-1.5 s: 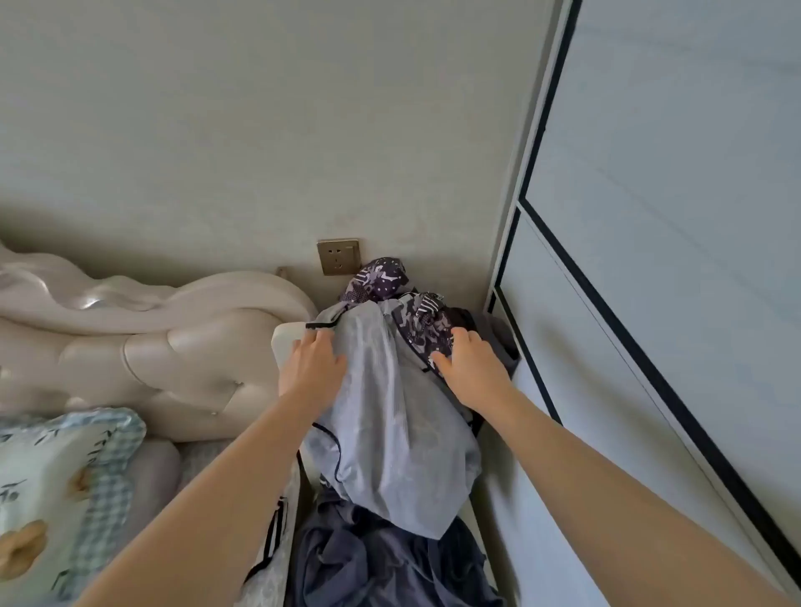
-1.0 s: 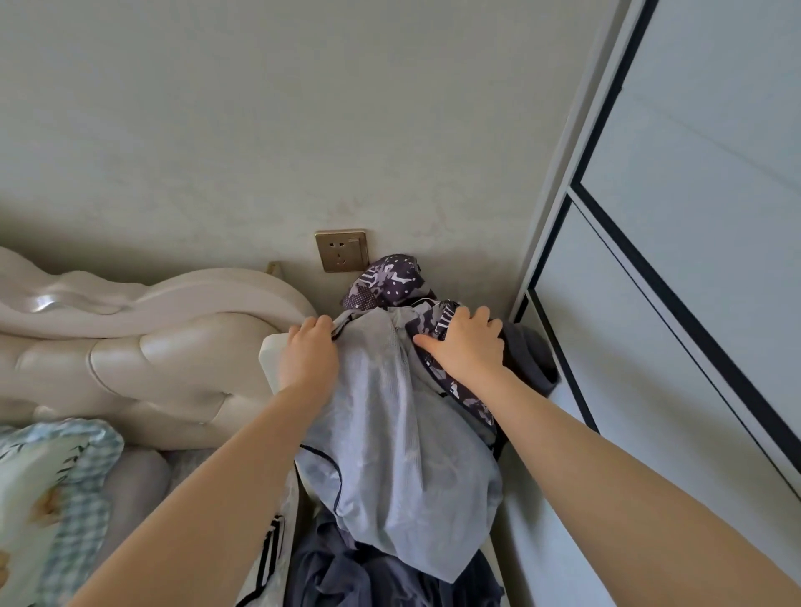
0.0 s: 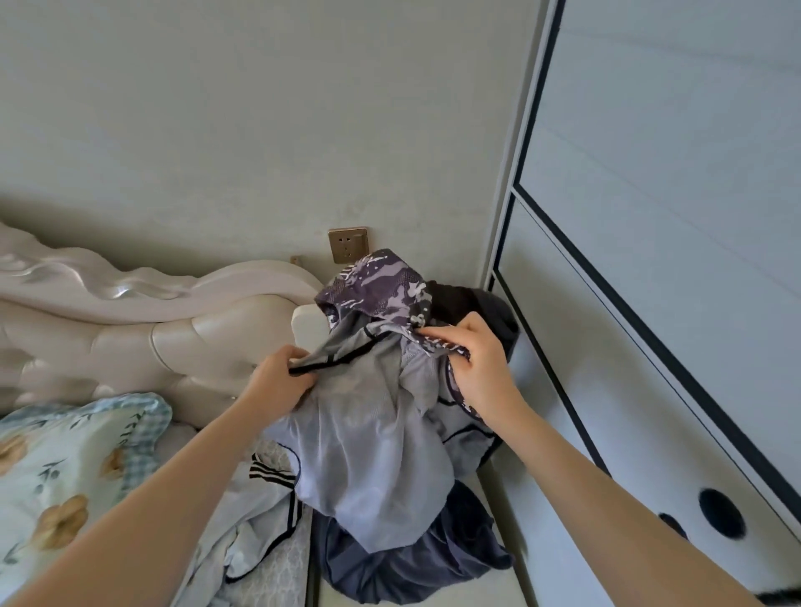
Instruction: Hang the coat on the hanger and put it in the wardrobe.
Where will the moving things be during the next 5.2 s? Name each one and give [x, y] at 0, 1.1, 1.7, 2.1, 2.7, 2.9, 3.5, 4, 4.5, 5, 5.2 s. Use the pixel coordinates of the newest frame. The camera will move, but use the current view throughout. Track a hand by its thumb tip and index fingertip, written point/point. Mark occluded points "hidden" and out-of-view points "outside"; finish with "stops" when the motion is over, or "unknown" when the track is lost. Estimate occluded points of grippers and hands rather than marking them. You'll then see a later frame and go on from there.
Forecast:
purple camouflage coat with gray lining: [382, 400] outside hidden hidden hidden hidden hidden hidden hidden hidden hidden
left hand: [313, 372]/[311, 364] outside unknown
right hand: [449, 342]/[423, 322] outside unknown

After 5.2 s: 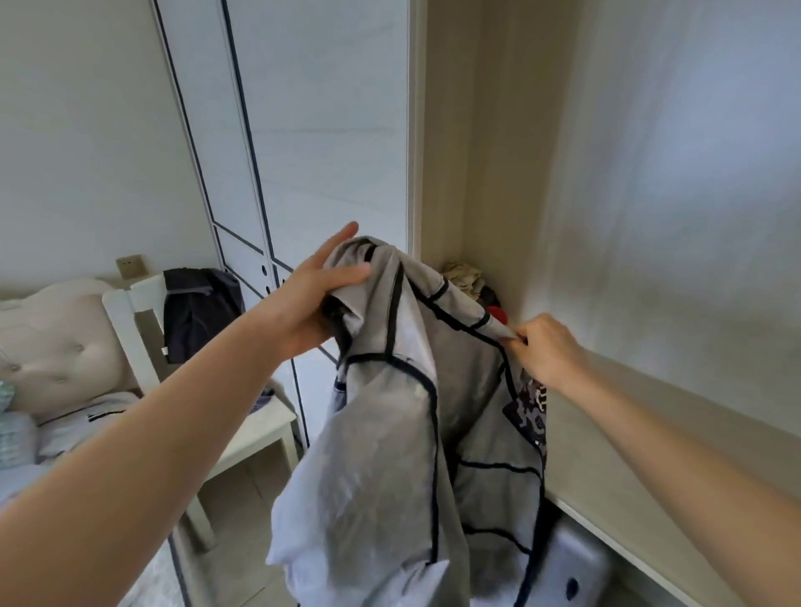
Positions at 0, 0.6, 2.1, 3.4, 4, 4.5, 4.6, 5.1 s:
purple camouflage coat with gray lining: [413, 432] [501, 329] [600, 152] [630, 140] [571, 247] [454, 371] [417, 393] [242, 457]
pink wire hanger: hidden outside outside outside outside [743, 166] [673, 177] [430, 244]
left hand: [373, 272]/[366, 227] [472, 164]/[490, 154] [633, 61]/[653, 59] [670, 46]/[688, 49] [604, 103]/[616, 106] [450, 177]/[441, 185] [406, 194]/[396, 204] [250, 254]/[244, 259]
right hand: [508, 338]/[519, 360] [627, 289]/[663, 294] outside outside outside [776, 159]/[757, 156] [728, 158]/[708, 162] [536, 191]/[518, 207]

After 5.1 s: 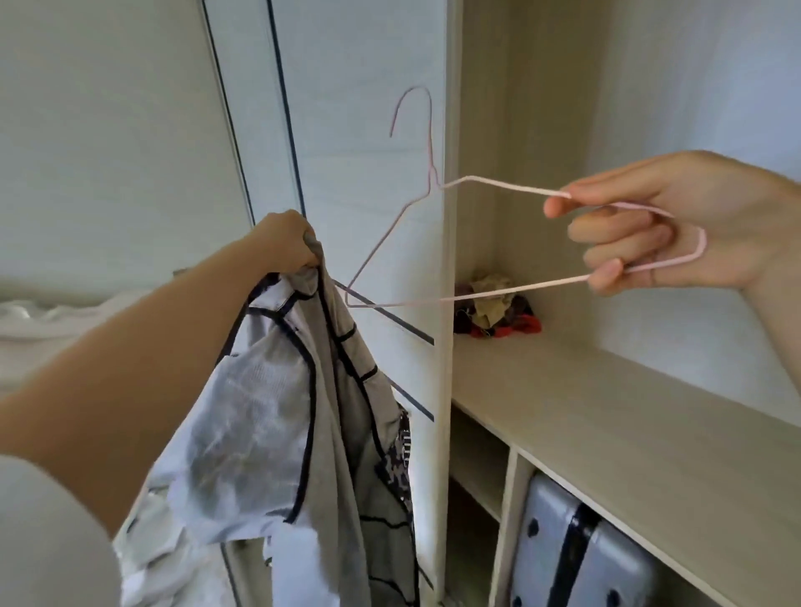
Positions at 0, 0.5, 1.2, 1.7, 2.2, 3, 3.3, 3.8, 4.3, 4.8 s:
purple camouflage coat with gray lining: [300, 438] [288, 432] [353, 391] [323, 409] [279, 416] [281, 421] [297, 420] [306, 423] [303, 397] [349, 417]
pink wire hanger: [482, 240] [403, 273] [397, 327] [372, 339] [378, 335] [381, 338] [373, 349] [362, 356] [366, 334] [381, 337]
left hand: [308, 259]/[304, 264] [278, 266]/[265, 272] [321, 261]/[323, 262] [273, 283]/[284, 274] [233, 319]/[231, 272] [217, 306]/[207, 264] [249, 306]/[251, 266] [287, 289]/[283, 269] [274, 291]/[284, 244] [312, 332]/[317, 315]
right hand: [569, 197]/[553, 211] [467, 251]/[457, 261] [384, 303]/[378, 303] [381, 311]/[353, 310] [350, 308]/[367, 312] [353, 305]/[377, 308] [335, 322]/[366, 323] [329, 307]/[353, 323] [347, 280]/[373, 305] [354, 285]/[383, 309]

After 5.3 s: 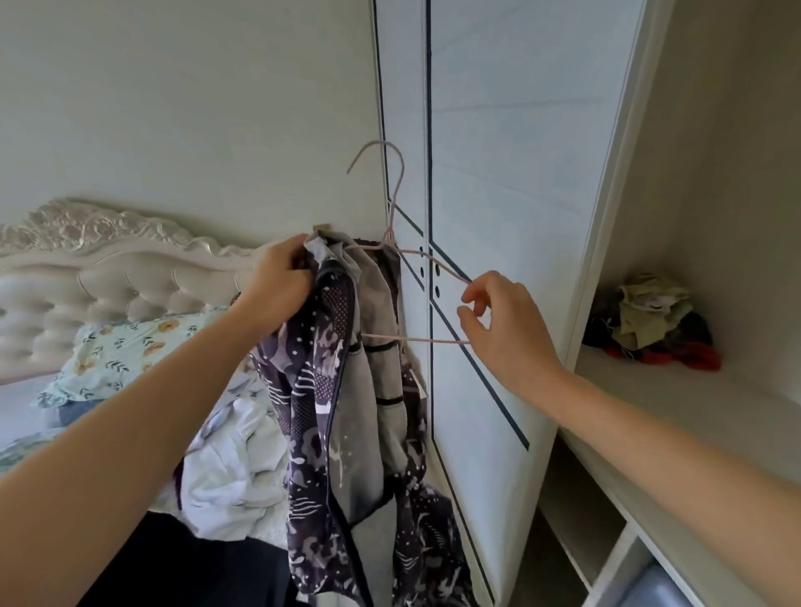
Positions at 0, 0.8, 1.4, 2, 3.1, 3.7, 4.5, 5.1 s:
purple camouflage coat with gray lining: [350, 426] [307, 395] [349, 430] [382, 414] [407, 447] [448, 433] [423, 426] [440, 400]
pink wire hanger: [388, 294] [360, 239] [338, 330] [384, 309] [381, 348] [418, 355] [430, 287] [483, 265]
left hand: [313, 269]/[335, 248] [257, 232]/[287, 207] [230, 279]/[236, 288] [283, 290]/[306, 288] [312, 332]/[300, 327] [293, 327]/[297, 319] [374, 352]/[382, 365] [307, 281]/[301, 318]
right hand: [463, 304]/[465, 298] [381, 428]/[402, 432] [475, 310]/[466, 322] [425, 336]/[411, 284] [432, 315]/[434, 329] [455, 313]/[438, 303] [492, 256]/[483, 263] [557, 221]/[545, 242]

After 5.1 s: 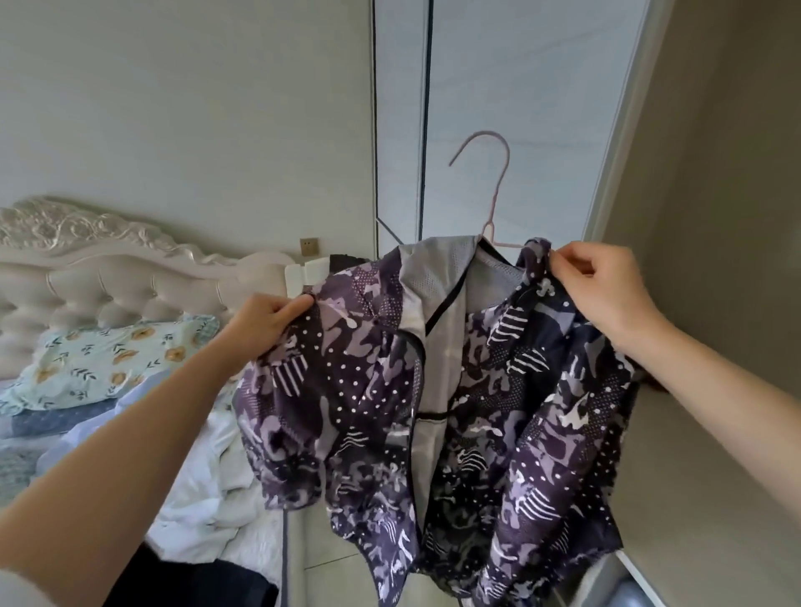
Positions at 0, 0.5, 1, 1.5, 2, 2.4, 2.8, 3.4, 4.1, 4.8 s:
purple camouflage coat with gray lining: [438, 413] [475, 411] [508, 396] [542, 347] [780, 363] outside hidden hidden hidden hidden
pink wire hanger: [482, 288] [490, 293] [513, 283] [581, 252] outside outside hidden hidden hidden hidden
left hand: [312, 295]/[303, 330] [449, 256]/[436, 254] [466, 231]/[451, 256] [537, 185]/[509, 215] [770, 106]/[689, 155] outside outside unknown
right hand: [550, 252]/[539, 270] [562, 252]/[550, 261] [671, 291]/[656, 276] [676, 253]/[657, 281] outside unknown

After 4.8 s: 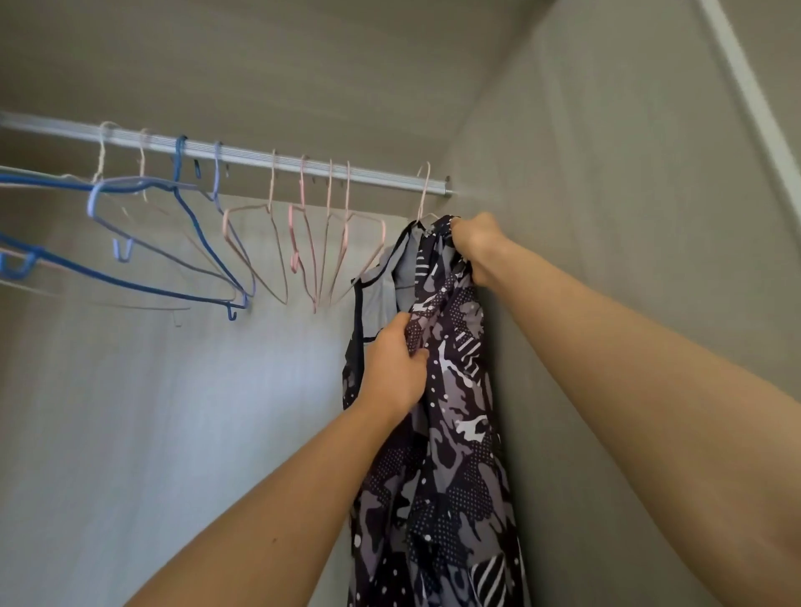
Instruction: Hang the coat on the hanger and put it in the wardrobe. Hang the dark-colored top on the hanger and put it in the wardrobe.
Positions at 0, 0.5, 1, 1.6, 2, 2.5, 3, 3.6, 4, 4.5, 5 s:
purple camouflage coat with gray lining: [428, 419] [448, 450] [472, 596] hidden hidden hidden hidden hidden hidden hidden hidden
pink wire hanger: [422, 250] [422, 265] [429, 265] hidden hidden hidden hidden hidden hidden hidden hidden
left hand: [420, 348]/[421, 313] [449, 368]/[433, 335] [406, 414]/[386, 373] unknown
right hand: [457, 229]/[446, 237] [448, 234]/[460, 249] [435, 299]/[441, 261] unknown

